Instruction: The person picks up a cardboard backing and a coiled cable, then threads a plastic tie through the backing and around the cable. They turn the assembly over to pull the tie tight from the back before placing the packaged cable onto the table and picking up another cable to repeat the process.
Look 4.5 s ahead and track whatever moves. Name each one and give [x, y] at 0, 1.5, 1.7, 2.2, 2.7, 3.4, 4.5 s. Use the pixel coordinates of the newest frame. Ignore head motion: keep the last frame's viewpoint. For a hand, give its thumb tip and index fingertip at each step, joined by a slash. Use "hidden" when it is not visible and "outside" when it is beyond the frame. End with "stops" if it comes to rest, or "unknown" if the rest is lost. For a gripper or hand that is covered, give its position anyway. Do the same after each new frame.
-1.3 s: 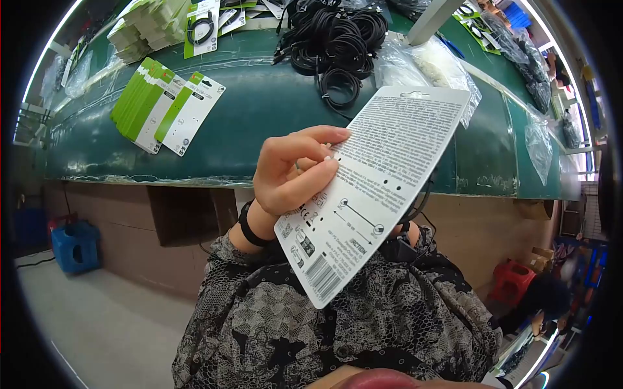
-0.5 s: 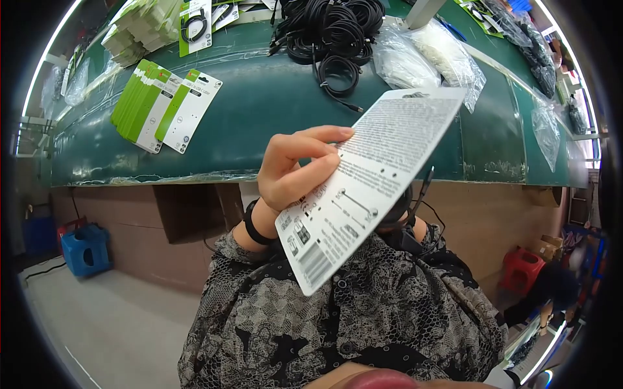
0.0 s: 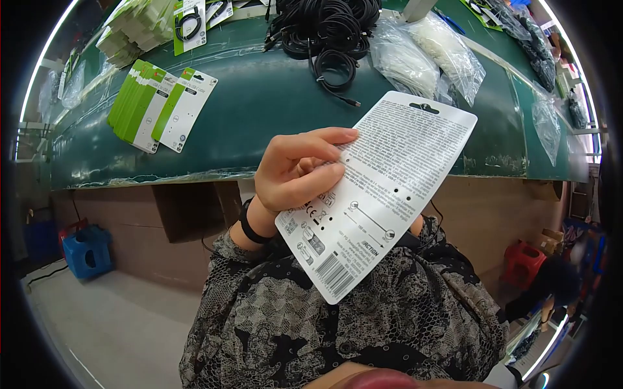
green and white cardboard backing: [376, 190] [379, 190] [374, 188] [304, 76] [312, 77] [318, 88] [317, 89]
coiled black cable: hidden hidden hidden [321, 105] [320, 80] [333, 94] [326, 92]
white plastic zip tie: hidden hidden hidden [368, 135] [362, 131] [355, 125] hidden
left hand: [345, 174]/[343, 173] [352, 183]/[344, 167] [351, 183]/[339, 163] [310, 105]/[303, 95] [314, 101]/[310, 87] [318, 116]/[308, 97] [317, 114]/[302, 95]
right hand: [339, 159]/[314, 150] [342, 175]/[324, 172] [344, 166]/[326, 163] [343, 133]/[339, 130] [329, 112]/[335, 110] [342, 121]/[348, 116] [348, 115]/[347, 106]

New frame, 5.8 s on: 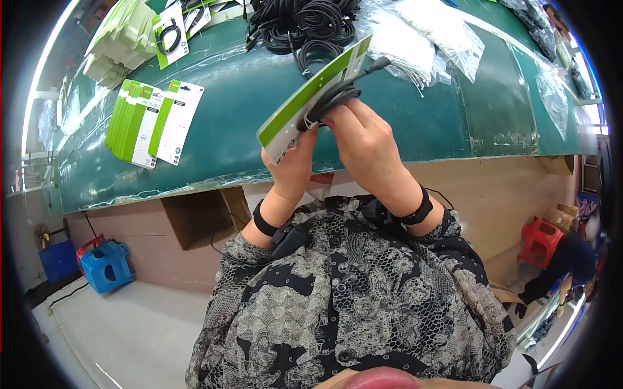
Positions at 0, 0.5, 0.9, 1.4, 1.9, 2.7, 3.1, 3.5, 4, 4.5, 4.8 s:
green and white cardboard backing: [311, 97] [327, 102] [313, 106] [302, 104] [309, 106] [333, 113] [326, 101] [334, 110] [322, 129] [315, 111] [318, 114]
coiled black cable: [329, 102] [324, 110] [307, 109] [302, 103] [303, 105] [323, 114] [314, 103] [337, 119] [331, 136] [330, 116] [334, 116]
white plastic zip tie: [320, 123] [326, 146] [313, 137] [309, 130] [321, 126] [326, 142] [318, 130] [365, 121] [347, 118] [331, 96] [332, 96]
left hand: [312, 125]/[291, 105] [307, 132]/[312, 113] [290, 133]/[293, 112] [292, 126]/[287, 109] [296, 131]/[289, 117] [298, 135]/[305, 115] [285, 124]/[298, 104] [276, 124]/[294, 104] [308, 121]/[312, 120] [306, 122]/[305, 125] [319, 129]/[313, 121]
right hand: [333, 121]/[325, 111] [345, 120]/[340, 97] [347, 114]/[342, 97] [317, 144]/[315, 112] [319, 137]/[317, 128] [341, 133]/[336, 114] [328, 132]/[331, 103] [383, 81]/[349, 73] [334, 101]/[329, 83] [329, 139]/[325, 126] [339, 140]/[329, 126]

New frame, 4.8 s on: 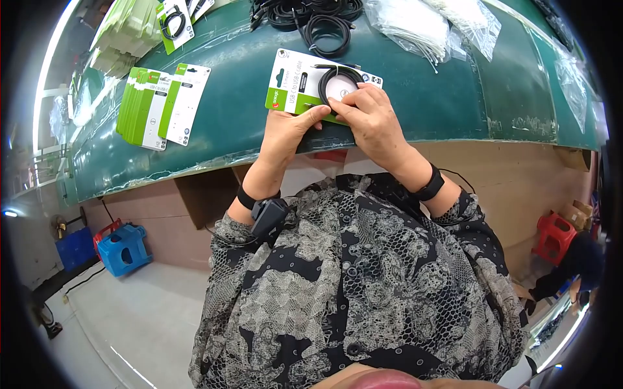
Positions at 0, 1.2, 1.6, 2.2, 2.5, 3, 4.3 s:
green and white cardboard backing: [324, 88] [313, 58] [328, 48] [330, 49] [329, 48] [335, 42] [262, 46]
coiled black cable: [341, 90] [318, 53] [323, 42] [327, 46] [325, 45] [320, 48] hidden
white plastic zip tie: [338, 70] [303, 35] [310, 28] [317, 32] [316, 30] hidden [308, 37]
white plastic zip tie: hidden [442, 66] [353, 86] [348, 84] [343, 89] [348, 91] [299, 81]
left hand: [325, 104]/[319, 96] [297, 72]/[287, 60] [297, 62]/[302, 58] [300, 64]/[307, 62] [299, 64]/[307, 62] [298, 67]/[312, 66] [261, 75]/[274, 62]
right hand: [346, 115]/[335, 101] [450, 71]/[451, 67] [373, 95]/[372, 91] [362, 89]/[359, 86] [362, 97]/[356, 91] [370, 97]/[363, 90] [335, 92]/[332, 77]

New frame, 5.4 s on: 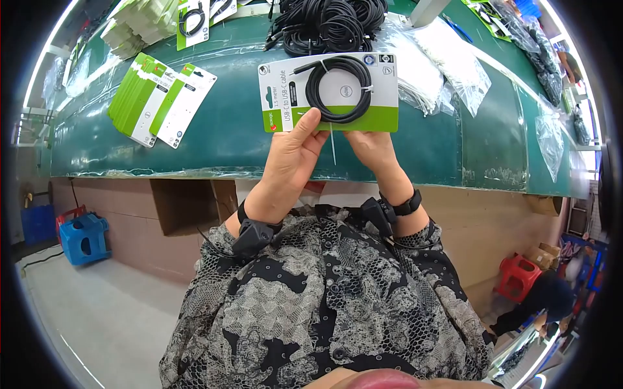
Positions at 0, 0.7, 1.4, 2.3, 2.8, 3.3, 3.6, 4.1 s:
green and white cardboard backing: [329, 92] [314, 95] [349, 172] [350, 180] [352, 176] [326, 131] [311, 82] [301, 85]
coiled black cable: [339, 89] [332, 93] hidden hidden hidden [361, 130] [336, 78] [331, 77]
white plastic zip tie: [324, 66] [324, 68] hidden [386, 167] [386, 162] [348, 83] [330, 52] [328, 55]
white plastic zip tie: [333, 146] hidden hidden hidden hidden [333, 149] [337, 95] [327, 106]
left hand: [313, 113]/[308, 97] [314, 126]/[300, 96] [333, 172]/[335, 150] [327, 180]/[339, 170] [326, 173]/[338, 165] [326, 138]/[325, 118] [314, 112]/[297, 86] [313, 114]/[291, 86]
right hand: [342, 121]/[340, 106] [342, 132]/[327, 121] [338, 164]/[332, 150] [338, 196]/[328, 166] [333, 193]/[327, 160] [352, 160]/[354, 148] [353, 113]/[357, 108] [348, 120]/[346, 114]

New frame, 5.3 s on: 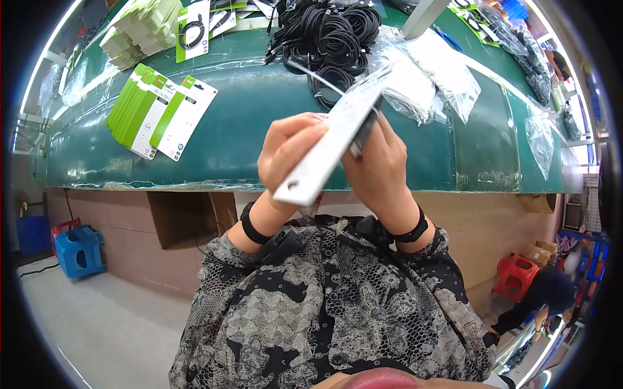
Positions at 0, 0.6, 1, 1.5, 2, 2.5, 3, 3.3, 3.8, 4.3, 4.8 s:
green and white cardboard backing: [333, 134] [323, 111] [339, 122] [339, 119] [328, 122] [310, 129] [315, 132] [314, 125] [344, 145] [349, 158] [349, 156]
coiled black cable: [364, 131] [331, 114] [346, 124] [346, 119] [338, 127] [321, 131] [327, 140] [328, 138] [350, 161] [352, 176] [345, 170]
white plastic zip tie: hidden [316, 84] [335, 95] [338, 87] [339, 104] [324, 113] [342, 128] [338, 122] [363, 142] [367, 162] [354, 153]
white plastic zip tie: hidden [319, 155] [331, 159] [335, 149] [328, 146] hidden hidden hidden [328, 163] [328, 173] [325, 166]
left hand: [334, 145]/[324, 126] [302, 148]/[291, 118] [318, 148]/[322, 127] [315, 141]/[321, 126] [312, 139]/[316, 130] [311, 143]/[315, 134] [311, 146]/[316, 141] [309, 143]/[315, 136] [322, 159]/[333, 145] [326, 173]/[333, 157] [324, 167]/[335, 153]
right hand: [345, 134]/[348, 123] [406, 116]/[410, 106] [349, 143]/[355, 114] [336, 136]/[339, 114] [356, 153]/[352, 142] [328, 156]/[321, 150] [328, 169]/[315, 154] [349, 170]/[334, 159] [345, 160]/[337, 131] [351, 166]/[348, 147] [346, 154]/[346, 144]

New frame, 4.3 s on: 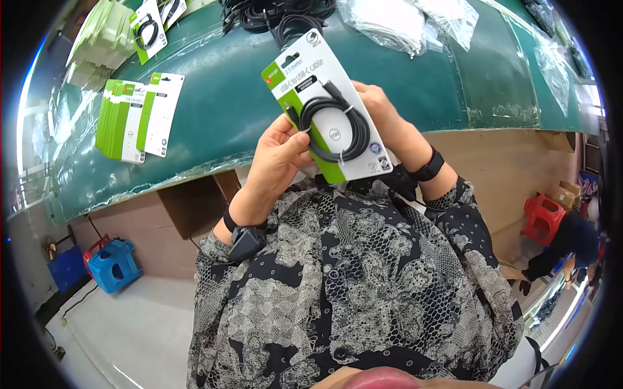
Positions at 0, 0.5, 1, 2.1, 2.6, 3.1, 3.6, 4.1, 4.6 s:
green and white cardboard backing: [326, 109] [325, 107] [319, 101] [303, 72] [294, 72] [248, 81] [286, 77] [295, 77] [271, 74]
coiled black cable: [334, 129] [324, 124] [325, 108] [309, 83] [286, 69] [282, 74] [278, 78] [292, 81] [282, 78]
white plastic zip tie: [349, 110] [331, 103] [327, 84] [318, 60] [303, 56] [287, 52] [288, 55] [289, 57] [285, 52]
white plastic zip tie: [305, 131] [299, 125] hidden [281, 92] [272, 87] [299, 80] [285, 88] [274, 96] [259, 96]
white plastic zip tie: hidden hidden hidden [386, 62] [334, 93] [276, 97] [271, 109] [301, 126] [326, 121]
left hand: [303, 132]/[310, 111] [295, 127]/[311, 107] [304, 122]/[313, 105] [297, 103]/[292, 72] [269, 96]/[290, 78] [244, 101]/[275, 78] [264, 106]/[289, 85] [283, 102]/[286, 81] [286, 98]/[266, 78]
right hand: [331, 118]/[320, 97] [322, 106]/[319, 94] [396, 34]/[403, 32] [387, 66]/[385, 64] [347, 95]/[348, 94] [311, 102]/[307, 98] [309, 98]/[298, 89] [327, 95]/[325, 79] [360, 64]/[367, 44]

